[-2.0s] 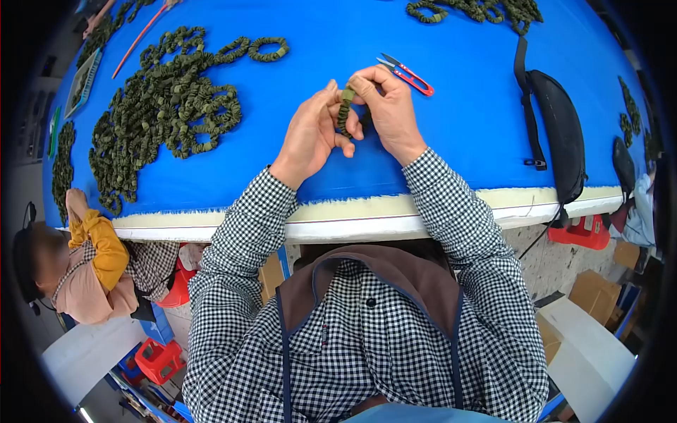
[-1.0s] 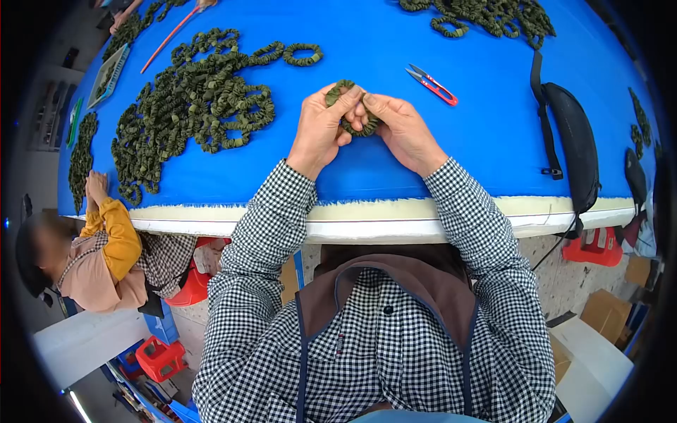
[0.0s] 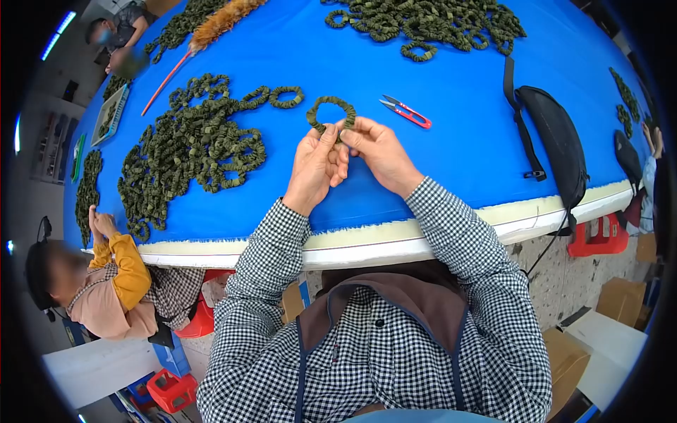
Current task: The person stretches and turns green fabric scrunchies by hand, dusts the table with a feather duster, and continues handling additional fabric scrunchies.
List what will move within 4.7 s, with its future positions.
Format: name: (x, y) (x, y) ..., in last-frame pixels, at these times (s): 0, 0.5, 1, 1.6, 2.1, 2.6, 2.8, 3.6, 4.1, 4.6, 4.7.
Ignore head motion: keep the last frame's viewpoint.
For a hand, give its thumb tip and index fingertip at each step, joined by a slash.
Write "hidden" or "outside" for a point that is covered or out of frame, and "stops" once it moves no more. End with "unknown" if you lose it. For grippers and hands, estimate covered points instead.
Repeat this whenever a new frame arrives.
green fabric scrunchie: (331, 117) (336, 146) (334, 136) hidden hidden hidden hidden hidden hidden hidden hidden
red thread snips: (408, 112) (408, 112) (408, 112) (403, 110) (406, 114) (403, 113) (403, 114) (405, 116) (429, 99) (443, 106) (443, 106)
left hand: (331, 126)/(342, 131) (338, 129)/(340, 121) (324, 128)/(330, 119) (330, 277)/(330, 271) (341, 257)/(337, 249) (333, 260)/(334, 254) (331, 245)/(331, 238) (333, 246)/(331, 236) (339, 251)/(336, 239) (339, 271)/(339, 269) (338, 274)/(339, 271)
right hand: (345, 130)/(341, 133) (355, 131)/(351, 146) (348, 122)/(352, 141) (400, 116)/(396, 101) (404, 119)/(401, 111) (404, 119)/(400, 109) (403, 118)/(399, 109) (405, 122)/(401, 113) (424, 104)/(419, 93) (305, 112)/(296, 100) (303, 111)/(294, 100)

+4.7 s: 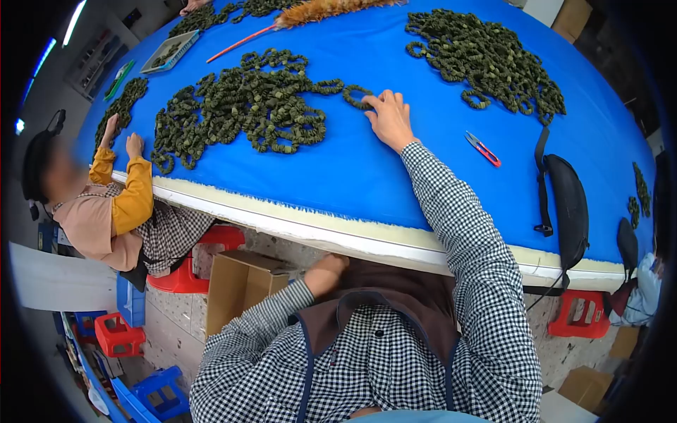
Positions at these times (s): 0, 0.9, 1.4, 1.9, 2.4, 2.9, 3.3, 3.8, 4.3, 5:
green fabric scrunchie: (359, 97) (388, 144) (391, 140) (393, 140) (394, 161) (387, 163) (389, 158) (396, 169) (389, 167) (390, 165)
left hand: (347, 269)/(348, 268) (385, 134)/(391, 130) (385, 128)/(392, 129) (385, 130)/(389, 129) (382, 124)/(388, 127) (385, 127)/(394, 139) (394, 147)/(393, 143) (394, 158)/(399, 145) (395, 162)/(393, 158) (389, 161)/(390, 158)
right hand: (370, 113)/(366, 101) (403, 145)/(398, 135) (410, 138)/(401, 137) (410, 139)/(401, 138) (404, 146)/(395, 150) (401, 147)/(395, 154) (410, 143)/(407, 148) (402, 152)/(399, 164) (414, 155)/(414, 165) (415, 154)/(410, 162)

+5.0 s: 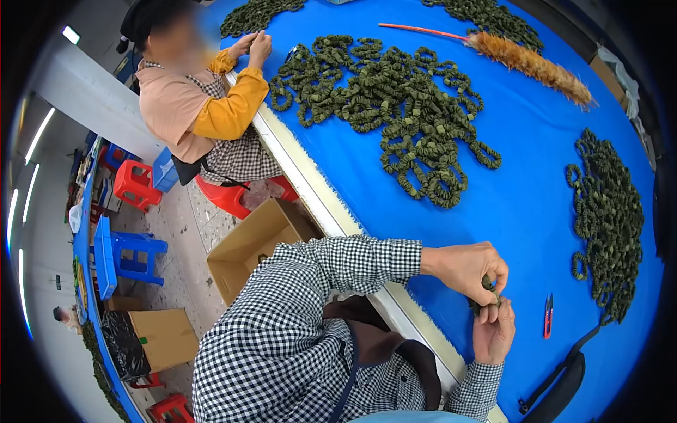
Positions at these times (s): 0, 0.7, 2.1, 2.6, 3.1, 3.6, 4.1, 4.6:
green fabric scrunchie: (483, 294) (485, 295) (497, 297) (498, 303) (498, 302) (496, 302) (498, 273) (493, 282)
left hand: (487, 299)/(490, 295) (493, 298)/(494, 292) (507, 271)/(514, 272) (513, 282)/(519, 281) (504, 300)/(509, 293) (505, 296)/(505, 290) (507, 258)/(505, 254) (505, 270)/(502, 266)
right hand: (507, 300)/(499, 305) (513, 298)/(507, 299) (517, 291)/(505, 300) (516, 291)/(506, 305) (517, 298)/(510, 309) (510, 297)/(504, 302) outside unknown

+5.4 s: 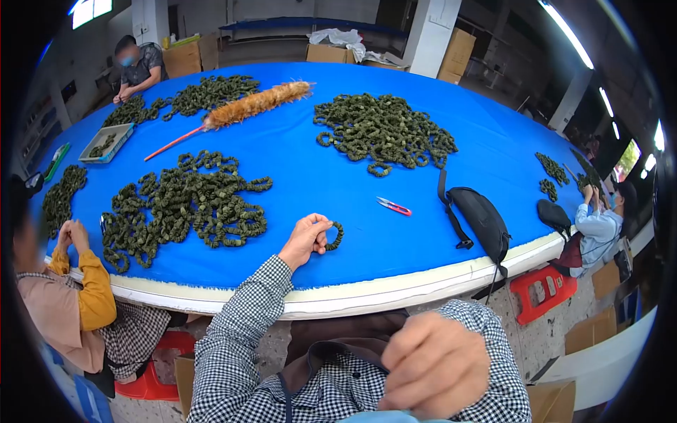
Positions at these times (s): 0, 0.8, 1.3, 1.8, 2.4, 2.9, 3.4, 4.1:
green fabric scrunchie: (330, 236) (333, 234) (324, 228) (316, 232) (320, 234) (325, 221) (344, 218) (356, 218)
green fabric scrunchie: (380, 168) (380, 168) (400, 157) (372, 138) (280, 84) hidden hidden hidden
left hand: (330, 222)/(327, 224) (333, 221)/(330, 223) (323, 217)/(319, 218) (314, 216)/(311, 219) (322, 220)/(318, 222) (320, 209)/(319, 211) (338, 199)/(343, 199) (346, 211)/(348, 207)
right hand: (414, 417)/(405, 409) (388, 184)/(387, 177) (391, 162)/(391, 159) outside (295, 105)/(281, 89) (368, 197)/(368, 187) (348, 215)/(342, 212) (367, 203)/(368, 206)

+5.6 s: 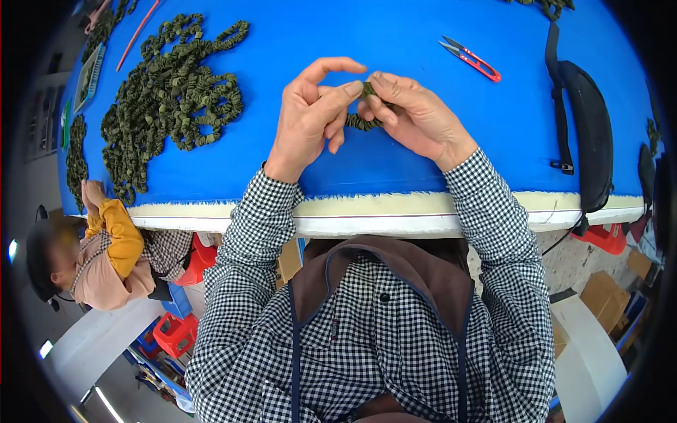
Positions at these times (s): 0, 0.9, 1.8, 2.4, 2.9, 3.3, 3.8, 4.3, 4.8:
green fabric scrunchie: (368, 107) (356, 115) (355, 121) (358, 123) (364, 133) (373, 127) (487, 280) (541, 350) (547, 305)
left hand: (358, 87)/(362, 75) (358, 97)/(361, 85) (356, 95)/(359, 88) (351, 93)/(354, 84) (356, 102)/(354, 95) (355, 86)/(352, 77) (492, 274)/(502, 224) (524, 354)/(544, 334) (541, 332)/(580, 284)
right hand: (381, 70)/(372, 87) (369, 86)/(358, 105) (365, 86)/(357, 105) (365, 83)/(357, 103) (361, 95)/(358, 116) (375, 88)/(375, 111) (502, 268)/(491, 279) (553, 357)/(538, 347) (558, 292)/(548, 287)

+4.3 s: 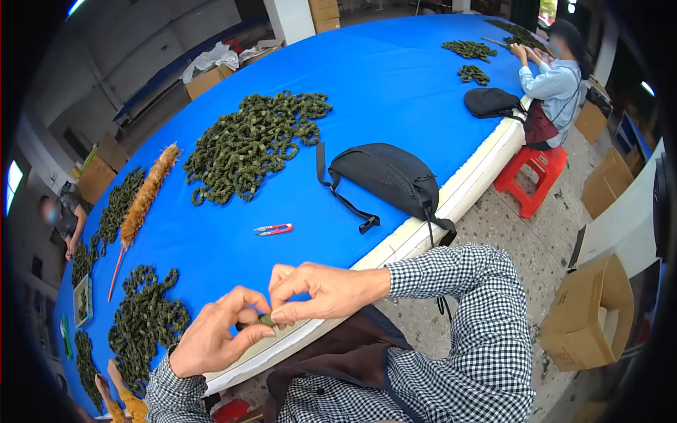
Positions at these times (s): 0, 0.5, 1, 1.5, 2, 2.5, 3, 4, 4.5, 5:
green fabric scrunchie: (262, 321) (260, 304) (233, 331) (218, 343) (231, 292) (223, 281) (224, 282) (229, 278) stops
left hand: (273, 334)/(260, 314) (277, 318)/(267, 282) (240, 324)/(227, 307) (203, 338)/(205, 333) (215, 280)/(224, 279) (209, 274)/(218, 271) (209, 278)/(215, 274) (221, 279)/(220, 276) (213, 278)/(213, 274) (216, 276)/(220, 271)
right hand: (278, 321)/(292, 328) (274, 296)/(276, 299) (229, 309)/(238, 325) (210, 328)/(223, 341) (226, 270)/(229, 278) (221, 267)/(223, 271) (221, 273)/(219, 273) (227, 274)/(225, 273) (221, 266)/(221, 267) (221, 266)/(220, 267)

